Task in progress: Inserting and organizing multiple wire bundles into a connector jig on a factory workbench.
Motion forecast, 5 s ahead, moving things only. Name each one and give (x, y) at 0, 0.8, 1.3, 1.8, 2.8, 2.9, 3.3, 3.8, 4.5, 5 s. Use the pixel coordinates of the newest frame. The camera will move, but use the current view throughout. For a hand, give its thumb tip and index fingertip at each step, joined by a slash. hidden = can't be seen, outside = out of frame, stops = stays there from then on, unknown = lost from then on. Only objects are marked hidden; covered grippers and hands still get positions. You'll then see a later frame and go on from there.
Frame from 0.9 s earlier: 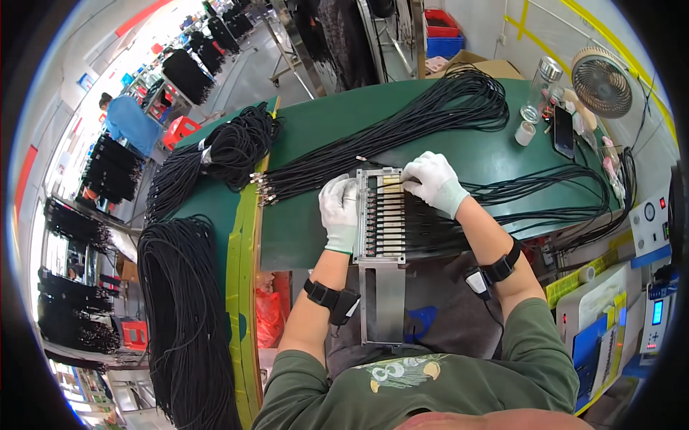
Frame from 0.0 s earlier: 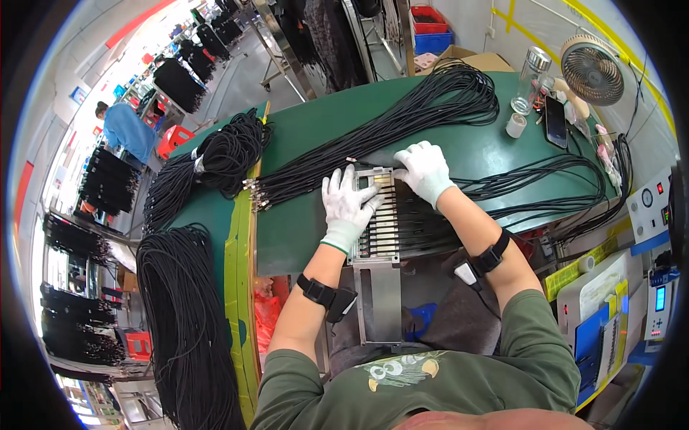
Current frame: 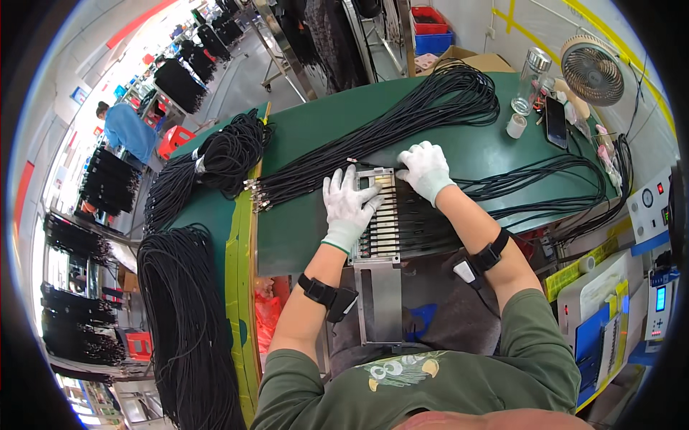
black cable with metal plug: (497, 175) (502, 176) (498, 177) (499, 177) (513, 171) (513, 172) (517, 171) (498, 180) (488, 177) (490, 176)
left hand: (379, 201)/(375, 184) (358, 190)/(354, 188) (344, 183)/(341, 180) (358, 186)/(355, 178) (374, 195)/(375, 181) (373, 195)/(376, 181) (374, 194)/(375, 180) (362, 187)/(358, 181) (364, 187)/(359, 185) (344, 178)/(340, 179)
right hand: (399, 175)/(403, 171) (380, 194)/(380, 185) (398, 179)/(397, 174) (398, 181)/(395, 178) (431, 195)/(431, 191) (433, 200)/(433, 195) (450, 209)/(453, 202) (382, 178)/(379, 171) (372, 195)/(374, 185) (388, 175)/(391, 171)

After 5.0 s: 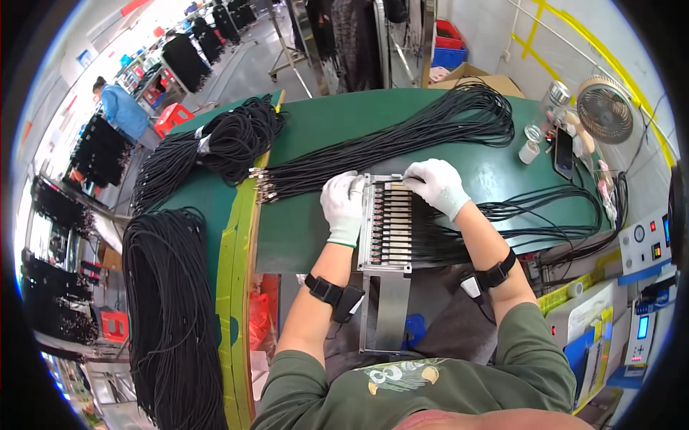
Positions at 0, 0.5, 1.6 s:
left hand: (362, 179)/(356, 180) (362, 182)/(360, 183) (347, 206)/(351, 203)
right hand: (407, 183)/(409, 179) (418, 181)/(421, 182) (408, 317)/(379, 313)

